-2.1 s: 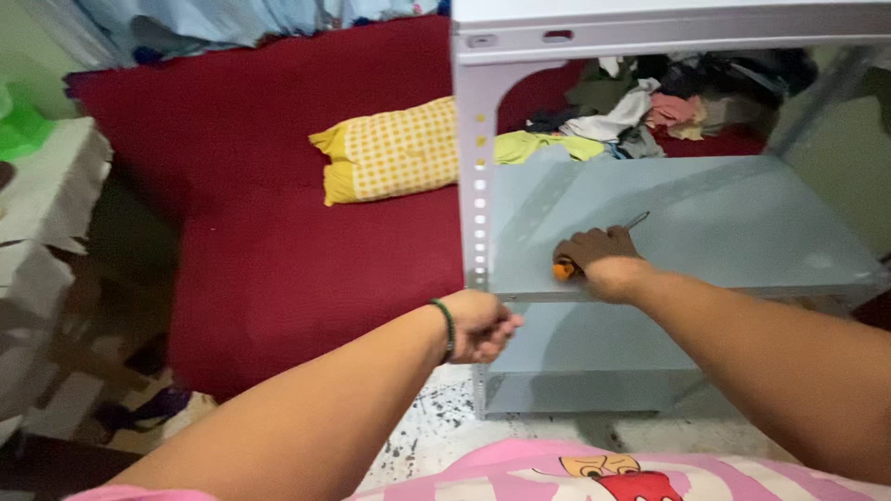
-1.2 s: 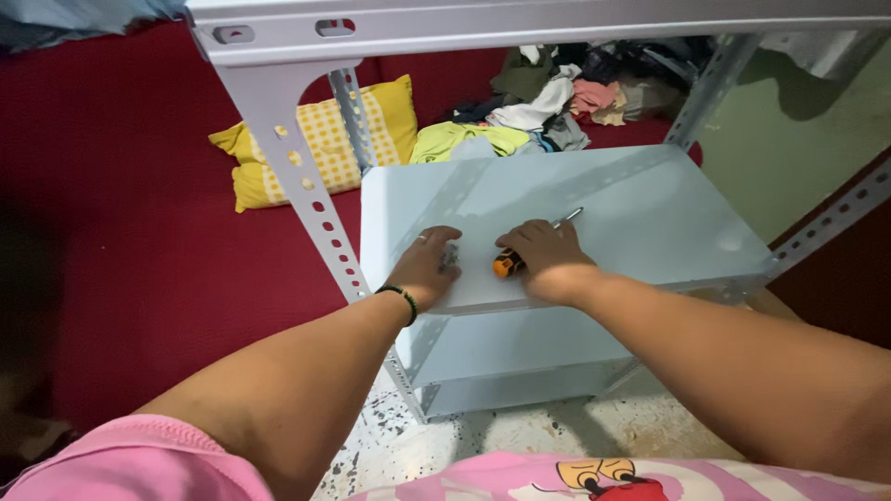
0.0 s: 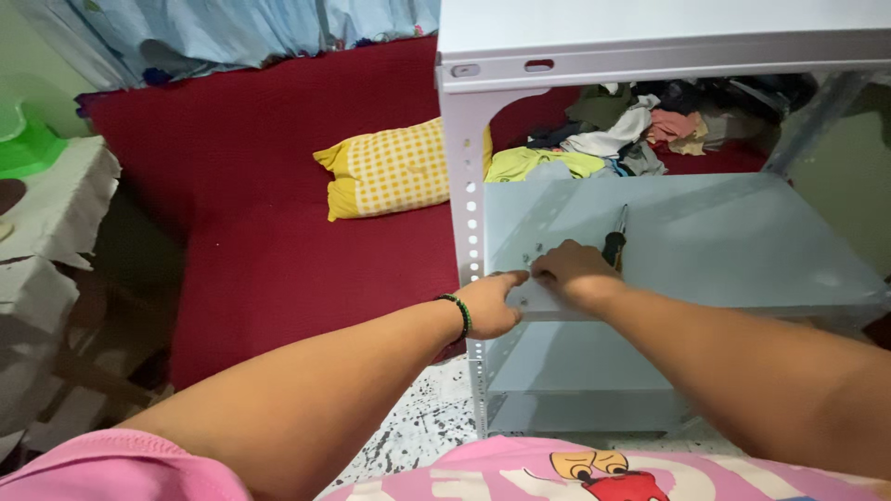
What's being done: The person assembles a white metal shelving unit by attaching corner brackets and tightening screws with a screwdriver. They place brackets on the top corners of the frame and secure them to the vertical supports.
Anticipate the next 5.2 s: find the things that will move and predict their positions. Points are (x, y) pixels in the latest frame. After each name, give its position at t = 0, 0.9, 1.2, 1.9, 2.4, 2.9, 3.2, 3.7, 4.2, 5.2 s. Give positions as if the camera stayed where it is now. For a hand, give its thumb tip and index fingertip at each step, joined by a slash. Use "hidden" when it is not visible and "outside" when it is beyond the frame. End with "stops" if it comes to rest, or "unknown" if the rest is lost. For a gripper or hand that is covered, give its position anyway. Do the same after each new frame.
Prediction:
small silver bolt: hidden (497, 248) (483, 216) (494, 38) (483, 58) (473, 78) (466, 80) (467, 76) (468, 73) (476, 69)
left hand: (514, 314)/(522, 270) (495, 247)/(505, 257) (477, 214)/(486, 229) (466, 120)/(420, 14) (474, 108)/(457, 24) (486, 118)/(463, 24) (485, 123)/(465, 26) (488, 126)/(466, 24) (486, 123)/(462, 28) (478, 86)/(468, 31)
right hand: (544, 277)/(537, 276) (504, 256)/(500, 241) (492, 226)/(488, 209) (507, 25)/(520, 15) (496, 70)/(498, 51) (479, 90)/(490, 79) (475, 90)/(486, 79) (478, 87)/(487, 72) (477, 82)/(489, 61) (481, 62)/(471, 35)

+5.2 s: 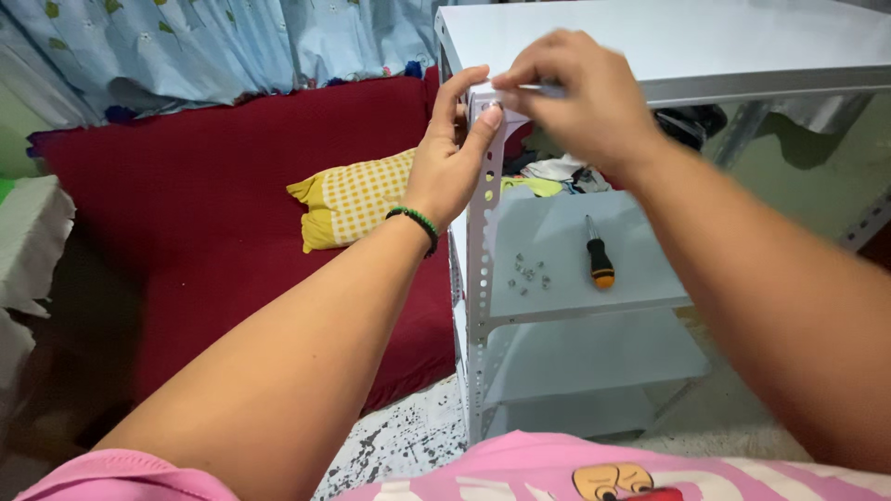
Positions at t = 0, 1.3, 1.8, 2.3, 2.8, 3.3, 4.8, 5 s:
small silver bolt: (496, 104) (513, 109) (512, 108) (509, 110) (511, 111) (511, 116) (510, 113) (517, 117)
right hand: (508, 99)/(501, 78) (518, 110)/(509, 101) (523, 82)/(499, 81) (510, 95)/(487, 95) (512, 95)/(494, 106) (521, 104)/(498, 101) (525, 97)/(498, 101) (537, 101)/(510, 102)

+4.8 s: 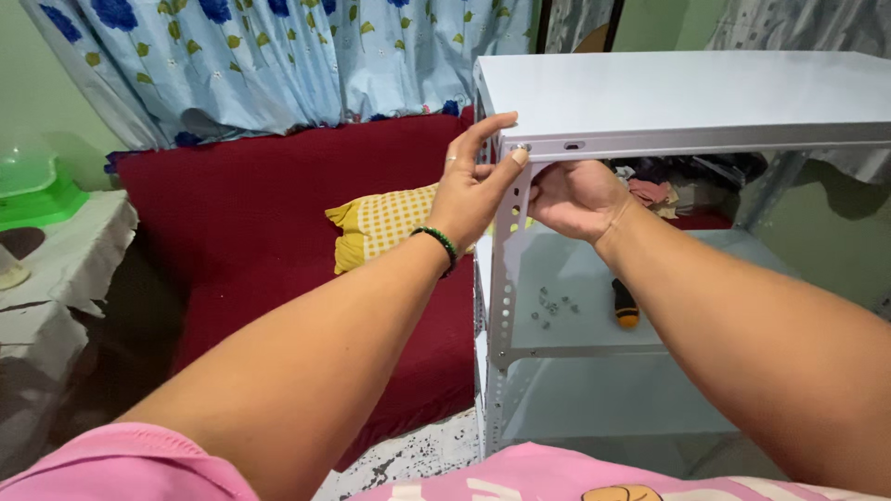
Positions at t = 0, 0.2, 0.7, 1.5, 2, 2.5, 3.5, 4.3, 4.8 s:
small silver bolt: hidden hidden hidden (571, 281) (555, 142) (547, 140) (548, 140) (549, 137) (563, 150)
left hand: (521, 158)/(512, 118) (525, 156)/(516, 116) (435, 286)/(444, 300) (527, 281)/(538, 285) (536, 153)/(549, 146) (533, 150)/(549, 146) (545, 144)/(548, 137) (549, 135)/(564, 165) (567, 149)/(544, 108)
right hand: (541, 135)/(516, 138) (553, 139)/(528, 138) (578, 308)/(577, 297) (572, 278)/(574, 279) (568, 145)/(566, 133) (559, 146)/(571, 117) (576, 145)/(573, 129) (528, 318)/(525, 311) (541, 176)/(533, 169)

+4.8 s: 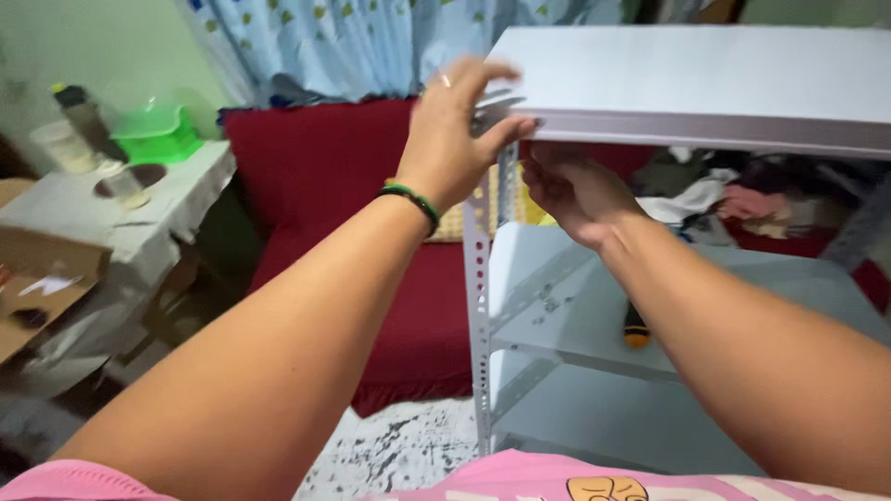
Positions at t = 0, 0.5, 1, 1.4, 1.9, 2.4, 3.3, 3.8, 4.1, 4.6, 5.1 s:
small silver bolt: (535, 124) (519, 131) (520, 136) (522, 134) (521, 132) (524, 132) (535, 132) stops
left hand: (535, 123)/(513, 76) (515, 137)/(507, 105) (513, 140)/(507, 110) (514, 140)/(507, 113) (514, 140)/(507, 112) (519, 138)/(512, 110) (506, 152)/(519, 105) (500, 151)/(520, 105) (479, 169)/(523, 106) (522, 137)/(527, 105) (527, 136)/(516, 110)
right hand: (544, 156)/(540, 149) (538, 121)/(522, 120) (540, 113)/(522, 117) (544, 104)/(521, 123) (532, 120)/(518, 128) (528, 118)/(520, 129) (548, 123)/(529, 126) (554, 119)/(531, 122) (550, 121)/(529, 125) (545, 113)/(530, 117) (529, 112)/(521, 118)

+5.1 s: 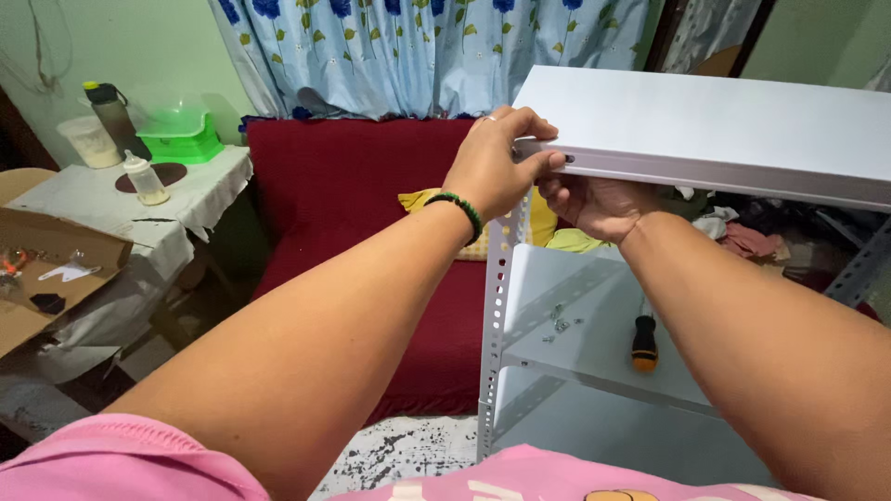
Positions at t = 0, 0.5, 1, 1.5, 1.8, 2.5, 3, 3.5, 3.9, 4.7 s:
small silver bolt: hidden hidden hidden hidden hidden hidden hidden hidden (607, 310) (542, 225)
left hand: (557, 161)/(548, 136) (556, 156)/(547, 136) (556, 158)/(544, 135) (554, 160)/(542, 137) (557, 158)/(546, 135) (566, 159)/(553, 137) (454, 267)/(443, 265) (536, 348)/(546, 339) (549, 337)/(559, 331) (524, 244)/(514, 217)
right hand: (560, 138)/(551, 144) (578, 137)/(566, 149) (588, 143)/(567, 154) (574, 161)/(551, 166) (571, 146)/(557, 148) (572, 141)/(554, 135) (576, 320)/(565, 316) (566, 321)/(565, 316) (608, 314)/(608, 316) (553, 229)/(546, 222)

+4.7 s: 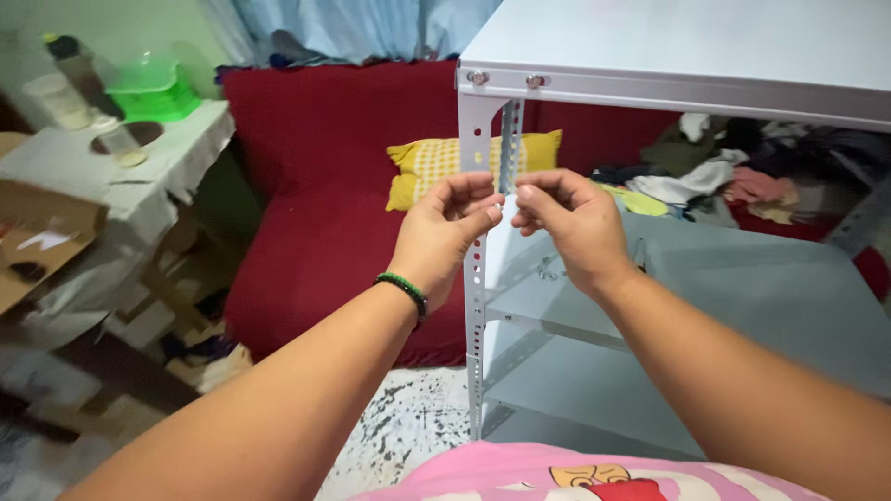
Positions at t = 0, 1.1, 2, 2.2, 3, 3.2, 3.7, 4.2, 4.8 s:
small silver bolt: (517, 188) (481, 147) (490, 152) stops
left hand: (496, 210)/(486, 180) (483, 129)/(489, 116) (482, 157)/(475, 111) (476, 154)/(470, 110) (482, 157)/(476, 114) stops
right hand: (528, 192)/(521, 185) (488, 153)/(490, 150) (494, 150)/(513, 153) (500, 157)/(508, 152) (502, 140)/(497, 135) (500, 143)/(493, 145) (495, 138)/(496, 153) (519, 137)/(508, 153) (517, 141)/(499, 150)

